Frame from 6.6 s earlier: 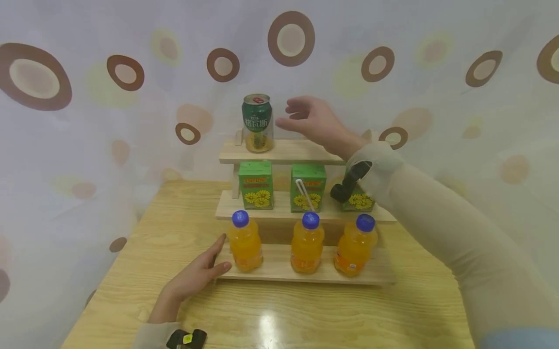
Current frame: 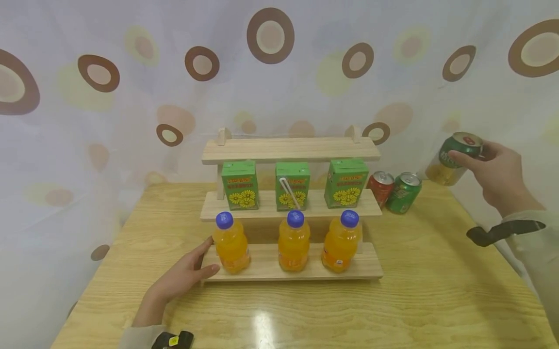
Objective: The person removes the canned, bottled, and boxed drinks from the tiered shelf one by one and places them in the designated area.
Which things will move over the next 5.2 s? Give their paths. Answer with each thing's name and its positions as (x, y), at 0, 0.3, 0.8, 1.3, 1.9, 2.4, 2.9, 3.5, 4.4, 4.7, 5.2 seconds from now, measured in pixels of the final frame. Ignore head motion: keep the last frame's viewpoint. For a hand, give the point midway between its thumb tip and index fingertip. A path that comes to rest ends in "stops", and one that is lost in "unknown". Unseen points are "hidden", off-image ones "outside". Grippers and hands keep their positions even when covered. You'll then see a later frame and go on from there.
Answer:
dark green and gold drink can: (454, 159) (452, 165) (444, 175) (435, 184) (428, 190) stops
right hand: (460, 147) (455, 156) (453, 169) (444, 176) (436, 182) (435, 185) (434, 184) (445, 181) (437, 179) (429, 179) (415, 181)

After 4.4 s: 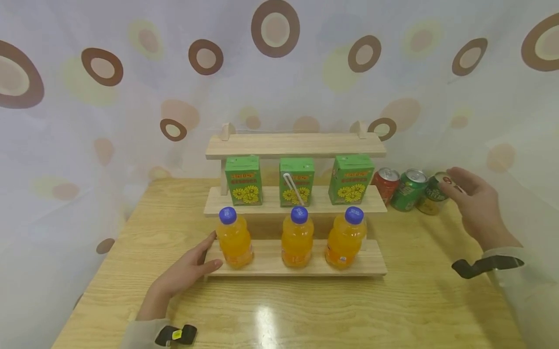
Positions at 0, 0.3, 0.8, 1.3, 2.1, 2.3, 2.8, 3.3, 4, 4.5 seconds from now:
green chrysanthemum tea carton: (351, 179) (351, 179) (351, 179) (351, 179) (351, 179) (351, 179) (351, 179) (351, 180) (355, 181) (368, 181)
right hand: (444, 176) (436, 177) (421, 178) (406, 178) (383, 180) (378, 179) (366, 177) (360, 176) (365, 177) (377, 176)

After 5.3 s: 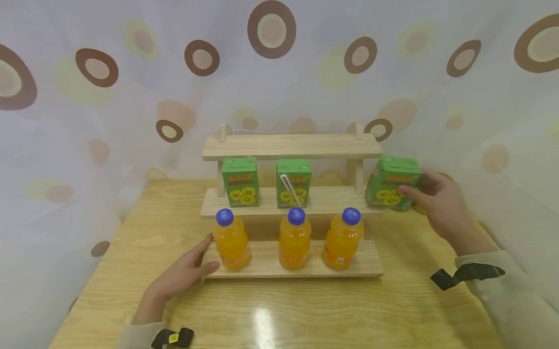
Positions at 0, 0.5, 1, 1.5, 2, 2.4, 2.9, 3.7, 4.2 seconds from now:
green chrysanthemum tea carton: (392, 183) (411, 186) (416, 195) (400, 207) (393, 209) (389, 211) (385, 210) (384, 208) (381, 214)
right hand: (401, 180) (419, 183) (423, 192) (408, 202) (397, 205) (395, 205) (393, 204) (393, 203) (401, 203)

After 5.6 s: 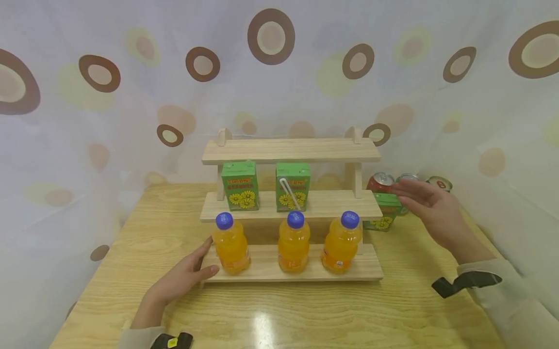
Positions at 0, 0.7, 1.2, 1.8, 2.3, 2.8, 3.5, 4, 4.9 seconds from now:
green chrysanthemum tea carton with straw: (293, 187) (293, 187) (293, 187) (293, 187) (293, 187) (293, 187) (293, 187) (303, 185) (342, 178)
right hand: (400, 191) (372, 179) (351, 174) (336, 173) (324, 172) (313, 172) (304, 176) (313, 175) (356, 165)

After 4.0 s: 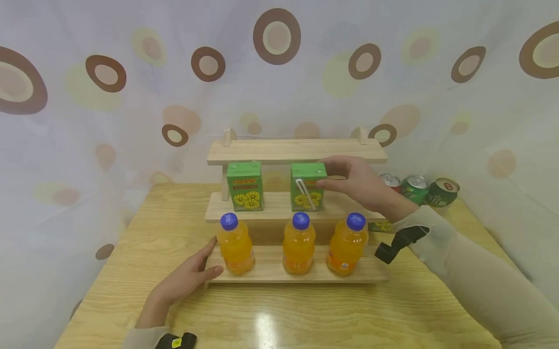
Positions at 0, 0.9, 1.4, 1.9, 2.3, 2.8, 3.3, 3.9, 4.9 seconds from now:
green chrysanthemum tea carton with straw: (308, 186) (348, 179) (373, 177) (404, 180) (429, 183) (445, 194) (444, 203) (431, 212) (422, 216)
right hand: (319, 175) (362, 166) (388, 165) (419, 169) (443, 172) (461, 183) (458, 192) (446, 201) (434, 204)

